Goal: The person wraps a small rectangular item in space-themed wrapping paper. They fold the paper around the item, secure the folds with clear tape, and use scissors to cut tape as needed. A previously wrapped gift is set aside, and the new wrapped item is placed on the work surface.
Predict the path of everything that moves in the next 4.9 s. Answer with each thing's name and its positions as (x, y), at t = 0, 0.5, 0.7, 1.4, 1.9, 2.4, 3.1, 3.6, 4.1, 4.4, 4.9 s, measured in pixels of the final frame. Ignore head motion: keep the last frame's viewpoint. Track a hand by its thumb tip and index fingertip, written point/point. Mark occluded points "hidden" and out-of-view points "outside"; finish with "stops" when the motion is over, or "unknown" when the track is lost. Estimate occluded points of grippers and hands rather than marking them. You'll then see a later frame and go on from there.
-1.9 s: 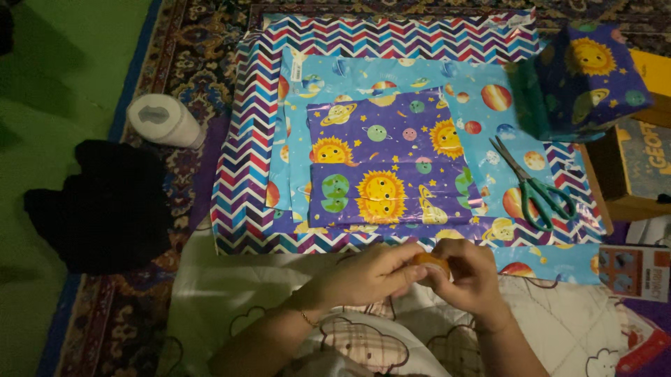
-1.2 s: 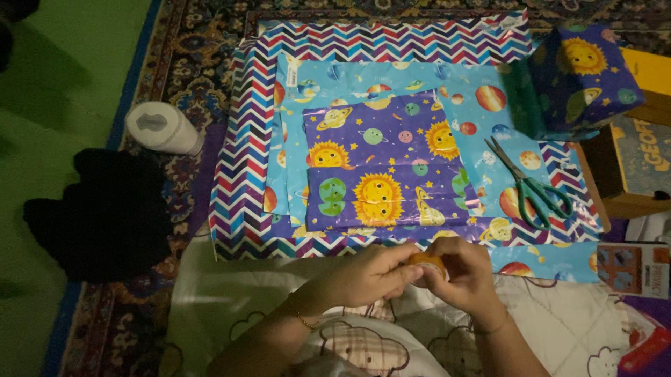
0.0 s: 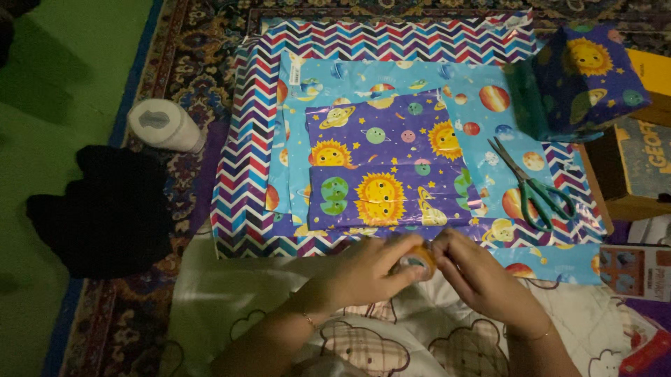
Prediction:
small roll of clear tape: (416, 263) (410, 258) (400, 261) (406, 260) (401, 255) (399, 248) (399, 237) (402, 241) (405, 247) (409, 250) (407, 242)
green-handled scissors: (529, 185) (529, 185) (529, 185) (529, 185) (529, 185) (529, 185) (542, 179) (471, 254) (468, 255) (462, 256) (527, 228)
left hand: (421, 271)/(418, 249) (427, 270)/(423, 229) (419, 266)/(409, 245) (419, 270)/(422, 244) (408, 261)/(423, 239) (409, 255)/(427, 225) (406, 250)/(414, 209) (406, 254)/(417, 214) (408, 258)/(421, 217) (413, 262)/(425, 222) (408, 252)/(405, 189)
right hand: (438, 263)/(438, 259) (432, 258)/(428, 255) (436, 260)/(434, 264) (441, 249)/(437, 250) (440, 238)/(437, 239) (499, 209)/(503, 196) (552, 210)/(568, 179) (485, 280)/(477, 229) (483, 283)/(471, 235) (473, 278)/(460, 239) (526, 242)/(535, 205)

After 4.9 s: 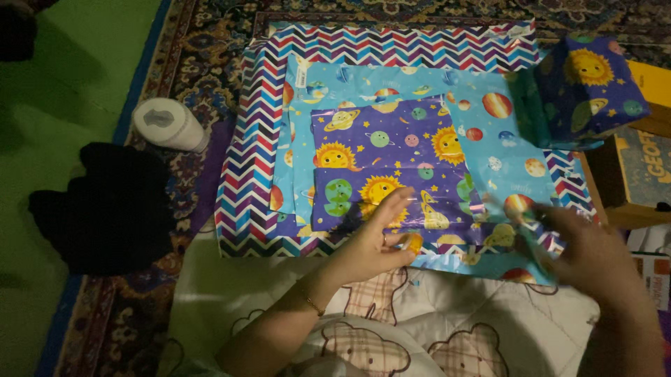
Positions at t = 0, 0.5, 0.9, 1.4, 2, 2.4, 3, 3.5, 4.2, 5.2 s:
small roll of clear tape: (412, 244) (421, 248) (506, 190) (515, 197) stops
green-handled scissors: (529, 232) (529, 198) stops
left hand: (412, 254)/(410, 192) (421, 259)/(415, 191) (410, 239)/(409, 201) (410, 246)/(413, 216) (370, 230)/(369, 201) (373, 228)/(370, 204) (373, 228)/(370, 203) (373, 227)/(377, 215) (373, 229)/(377, 216) (404, 238)/(407, 212)
right hand: (528, 246)/(537, 210) (474, 245)/(468, 219) (512, 199)/(508, 179) (424, 229)/(424, 210) (424, 209)/(423, 204) (396, 204)/(396, 200) (387, 204)/(388, 201) (378, 208)/(378, 191) (384, 186)/(388, 168) (420, 220)/(419, 192)

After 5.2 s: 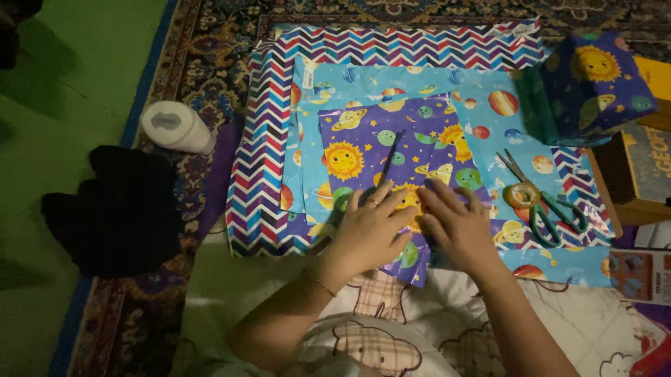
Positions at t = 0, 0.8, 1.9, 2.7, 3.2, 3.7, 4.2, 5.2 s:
small flat item in purple space wrapping paper: (409, 203) (412, 181) (428, 167) (415, 171) (416, 172) (413, 176) (407, 171) (401, 175)
left hand: (411, 235)/(413, 209) (390, 229)/(404, 201) (407, 217)/(407, 183) (396, 214)/(409, 199) (396, 218)/(401, 190) (391, 227)/(391, 187) (395, 229)/(394, 187) (389, 227)/(395, 193)
right hand: (426, 218)/(425, 190) (421, 237)/(415, 196) (437, 222)/(448, 191) (428, 224)/(429, 201) (430, 229)/(431, 203) (420, 231)/(426, 204) (420, 225)/(420, 203) (430, 236)/(425, 213)

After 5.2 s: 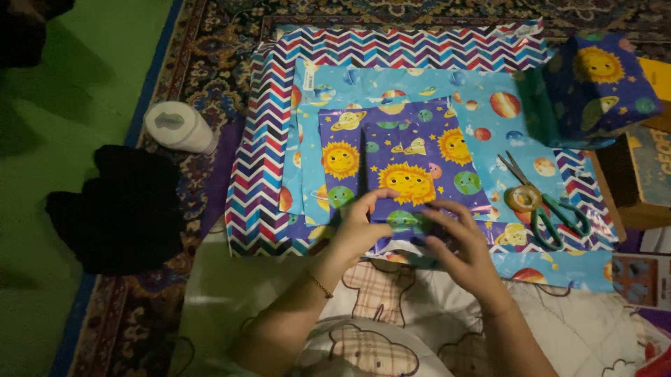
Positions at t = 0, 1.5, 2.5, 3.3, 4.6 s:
small flat item in purple space wrapping paper: (402, 179) (397, 174) (395, 176) (391, 175) (395, 195)
left hand: (390, 231)/(396, 197) (381, 221)/(379, 175) (365, 227)/(354, 227) (352, 230)/(361, 219) (394, 215)/(396, 185)
right hand: (431, 241)/(425, 218) (393, 228)/(387, 202) (396, 228)/(387, 211) (387, 246)/(369, 223) (415, 241)/(410, 220)

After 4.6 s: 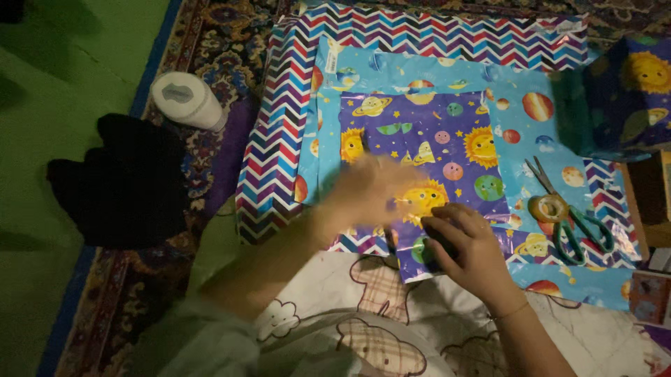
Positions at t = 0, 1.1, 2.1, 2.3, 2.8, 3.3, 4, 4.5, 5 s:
small flat item in purple space wrapping paper: (413, 191) (420, 181) (453, 172) (452, 171) (451, 168) (449, 165) (440, 160) stops
left hand: (410, 211)/(414, 180) (374, 155)/(357, 145) (383, 178)/(392, 167) (397, 182)/(415, 174) (399, 213)/(419, 192) (393, 201)/(409, 175) (412, 224)/(412, 199) (409, 221)/(436, 190) (411, 214)/(437, 193)
right hand: (430, 240)/(427, 218) (453, 255)/(451, 242) (406, 216)/(409, 201) (402, 217)/(406, 207) (426, 243)/(430, 212) (421, 221)/(428, 200) (437, 235)/(436, 207) (431, 225)/(435, 205) (429, 217)/(437, 208)

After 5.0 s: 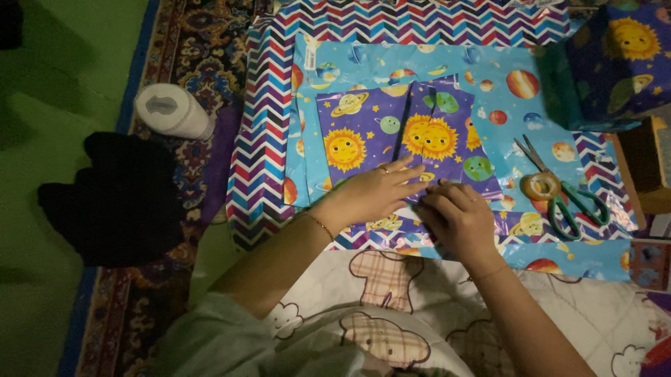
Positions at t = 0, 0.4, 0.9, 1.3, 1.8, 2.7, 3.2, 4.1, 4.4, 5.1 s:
left hand: (403, 206)/(427, 183) (399, 204)/(422, 191) (401, 205)/(435, 207) (405, 207)/(436, 209) (412, 209)/(438, 208) (411, 211)/(432, 207) (377, 202)/(400, 203) (392, 206)/(411, 197) (397, 205)/(402, 205) (396, 215)/(396, 206)
right hand: (419, 208)/(426, 198) (425, 212)/(430, 196) (440, 209)/(461, 191) (446, 207)/(459, 188) (444, 211)/(452, 189) (443, 209)/(448, 191) (443, 209)/(436, 193) (442, 210)/(436, 193) (445, 215)/(444, 207) (452, 224)/(444, 212)

